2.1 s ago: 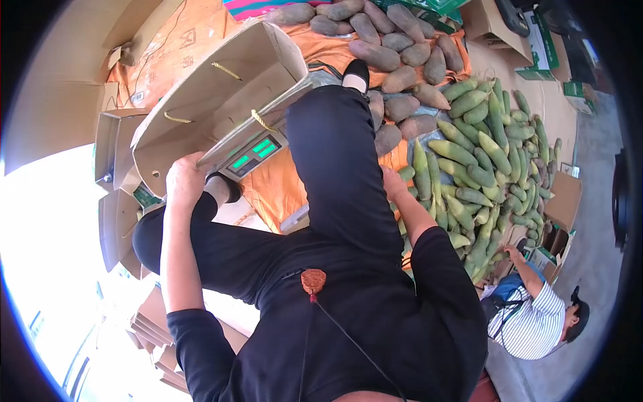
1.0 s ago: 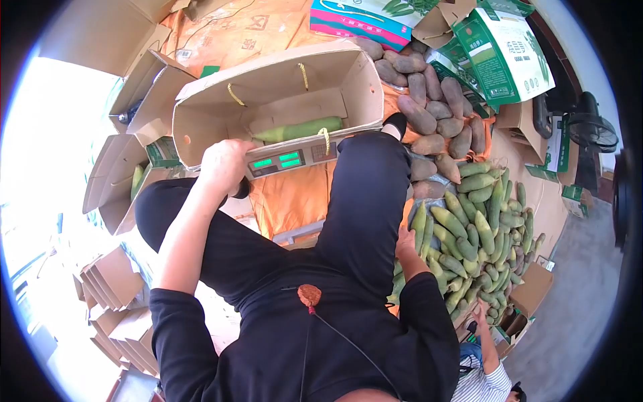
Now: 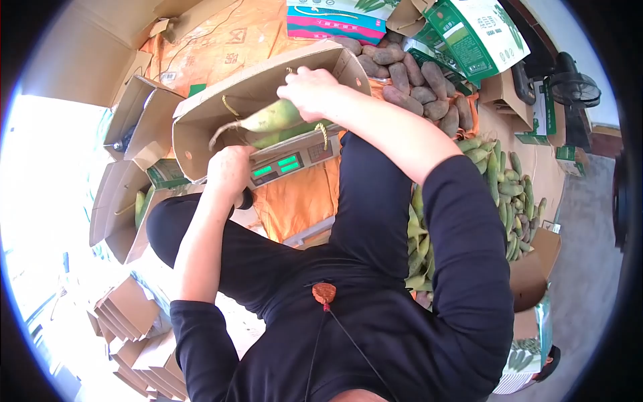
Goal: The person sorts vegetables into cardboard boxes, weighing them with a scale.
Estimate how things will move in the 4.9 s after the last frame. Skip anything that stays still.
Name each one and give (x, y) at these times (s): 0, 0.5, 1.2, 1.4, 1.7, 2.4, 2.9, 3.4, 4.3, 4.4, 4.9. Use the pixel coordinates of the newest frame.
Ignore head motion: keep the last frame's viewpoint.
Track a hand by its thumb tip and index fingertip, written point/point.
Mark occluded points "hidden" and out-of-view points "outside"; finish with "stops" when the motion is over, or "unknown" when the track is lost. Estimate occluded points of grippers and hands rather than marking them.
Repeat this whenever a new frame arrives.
cardboard box with yellow rope handles: (266, 106) (280, 109) (280, 107) (274, 104) (272, 109) (274, 97) (260, 120) (281, 109) (276, 110) (275, 108) (268, 110)
green radish: (273, 116) (309, 106) stops
green radish: hidden hidden (400, 205) (417, 193) (427, 137) (226, 132) (251, 128) stops
green radish: hidden hidden hidden hidden hidden hidden hidden (397, 232) (409, 221) (418, 198) (372, 94)
right hand: (307, 107)/(290, 95) (410, 104)/(410, 90) (404, 213)/(406, 198) (401, 213)/(409, 191) (421, 154)/(437, 124) (241, 142)/(227, 120) (310, 104)/(297, 74) (400, 213)/(406, 203) (412, 234)/(420, 215) (429, 221)/(440, 203) (411, 124)/(414, 85)

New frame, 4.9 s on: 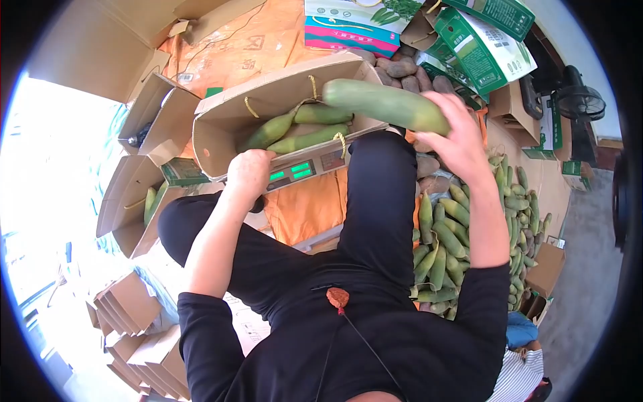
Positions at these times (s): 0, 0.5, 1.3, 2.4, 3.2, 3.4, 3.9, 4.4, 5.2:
cardboard box with yellow rope handles: (286, 116) (282, 120) (302, 112) (291, 113) (278, 122) (291, 123) (299, 120) (296, 117) (289, 119)
green radish: (387, 105) (297, 145) stops
green radish: hidden (419, 230) (399, 240) (444, 162) (299, 116) stops
green radish: hidden hidden hidden hidden hidden (435, 205) (440, 216) (437, 222) (462, 143)
right hand: (424, 134)/(427, 97) (320, 110)/(312, 86) (399, 237)/(405, 235) (435, 173)/(452, 153) (309, 112)/(303, 90) (416, 103)/(413, 89) (439, 228)/(449, 214) (437, 246)/(445, 229) (453, 156)/(464, 127)

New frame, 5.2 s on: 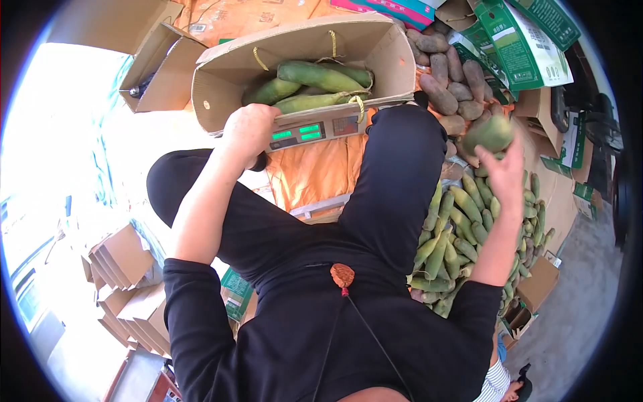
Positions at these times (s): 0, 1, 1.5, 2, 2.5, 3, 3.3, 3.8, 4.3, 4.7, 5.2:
cardboard box with yellow rope handles: (301, 75) (303, 83) (317, 76) (313, 75) (306, 75) (293, 79) (300, 79) (304, 80) (322, 77) (320, 74) (327, 74)
green radish: (489, 136) (303, 90) stops
green radish: (433, 206) (433, 206) (435, 193) (431, 196) (487, 122) (351, 55) (343, 64) stops
right hand: (479, 148)/(497, 120) (443, 151)/(447, 144) (429, 204)/(441, 199) (429, 196)/(436, 193) (493, 123)/(515, 104) (366, 50)/(357, 14) (449, 92)/(453, 80) (420, 192)/(419, 186) (393, 211)/(395, 210) (396, 202)/(399, 197) (406, 220)/(410, 214)

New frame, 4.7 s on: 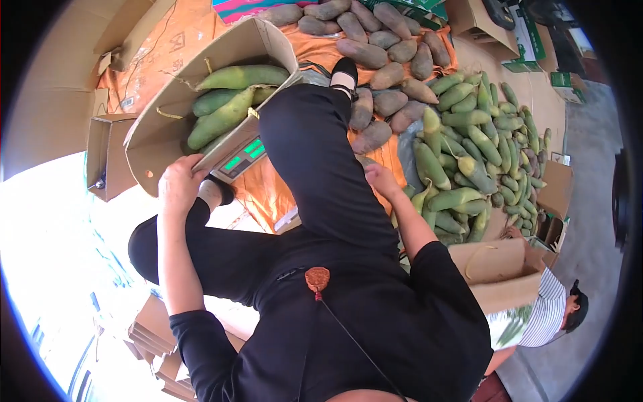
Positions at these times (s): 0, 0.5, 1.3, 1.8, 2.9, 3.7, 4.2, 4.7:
cardboard box with yellow rope handles: (209, 106) (216, 101) (220, 99) (226, 91) (201, 108) (188, 122) (199, 117) (191, 116)
green radish: hidden (443, 93) (443, 93) (441, 91) (338, 32) (202, 153) stops
left hand: (204, 171)/(202, 158) (205, 169)/(204, 160) (202, 168)/(203, 159) (203, 165)/(204, 158) (199, 173)/(200, 167) (148, 160)/(141, 150) (145, 172)/(143, 165) (127, 157)/(131, 160)
right hand: (364, 175)/(367, 169) (385, 187)/(387, 180) (429, 148)/(435, 144) (440, 111)/(455, 115) (402, 38)/(386, 33) (270, 20)/(273, 13) (270, 46)/(273, 41) (253, 32)/(260, 32)

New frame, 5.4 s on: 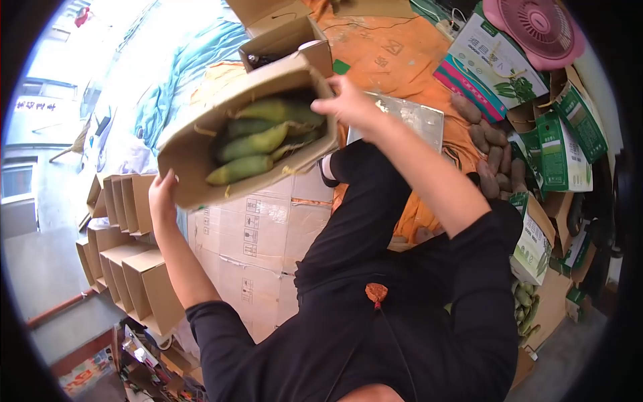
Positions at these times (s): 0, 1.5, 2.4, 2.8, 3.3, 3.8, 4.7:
cardboard box with yellow rope handles: (249, 136) (295, 274) stops
green and white printed cardboard box: (530, 239) (530, 239) (541, 241) (534, 243) (534, 257) (539, 237) (486, 102)
left hand: (171, 170)/(173, 168) (160, 229)/(158, 223) (413, 109)/(414, 103) (416, 111)/(419, 105) (415, 116)/(420, 110) (403, 115)/(408, 110) (384, 115)/(382, 92)
right hand: (311, 109)/(323, 87) (520, 142)/(518, 129) (529, 192)/(531, 188) (518, 216)/(517, 217) (524, 273)/(526, 268) (564, 266)/(563, 270) (414, 118)/(420, 99)

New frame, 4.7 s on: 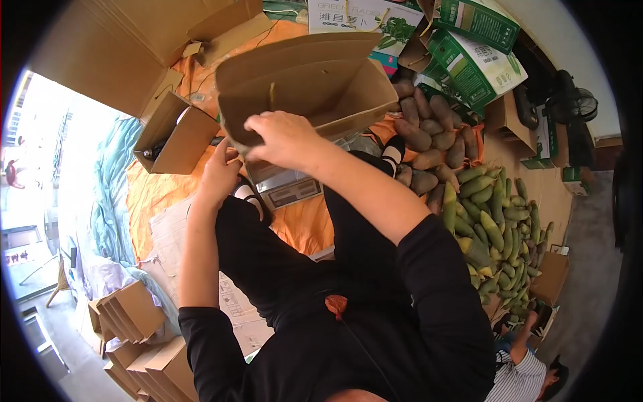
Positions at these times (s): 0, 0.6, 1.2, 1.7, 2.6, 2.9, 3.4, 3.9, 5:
green and white printed cardboard box: (306, 90) (318, 117) (322, 115) (309, 112) (280, 130) (270, 130) (289, 125) (324, 118) (299, 122)
green radish: (449, 206) (449, 206) (450, 203) (448, 198) (390, 92) (305, 142) (312, 138) stops
green radish: (433, 244) (433, 244) (433, 244) (433, 244) (433, 244) (433, 244) (433, 244) (433, 244) (442, 177)
left hand: (239, 161)/(233, 139) (274, 169)/(271, 140) (285, 168)/(284, 163) (286, 166)/(285, 162) (286, 180)/(288, 176) (287, 177)/(288, 176) (282, 180)/(285, 173) (293, 169)/(293, 165) (285, 173)/(287, 172)
right hand: (254, 154)/(255, 130) (342, 143)/(339, 141) (450, 204)/(453, 201) (439, 207)/(453, 195) (383, 120)/(374, 71) (320, 157)/(302, 134) (376, 107)/(363, 90) (443, 200)/(444, 194) (435, 184)/(447, 168)

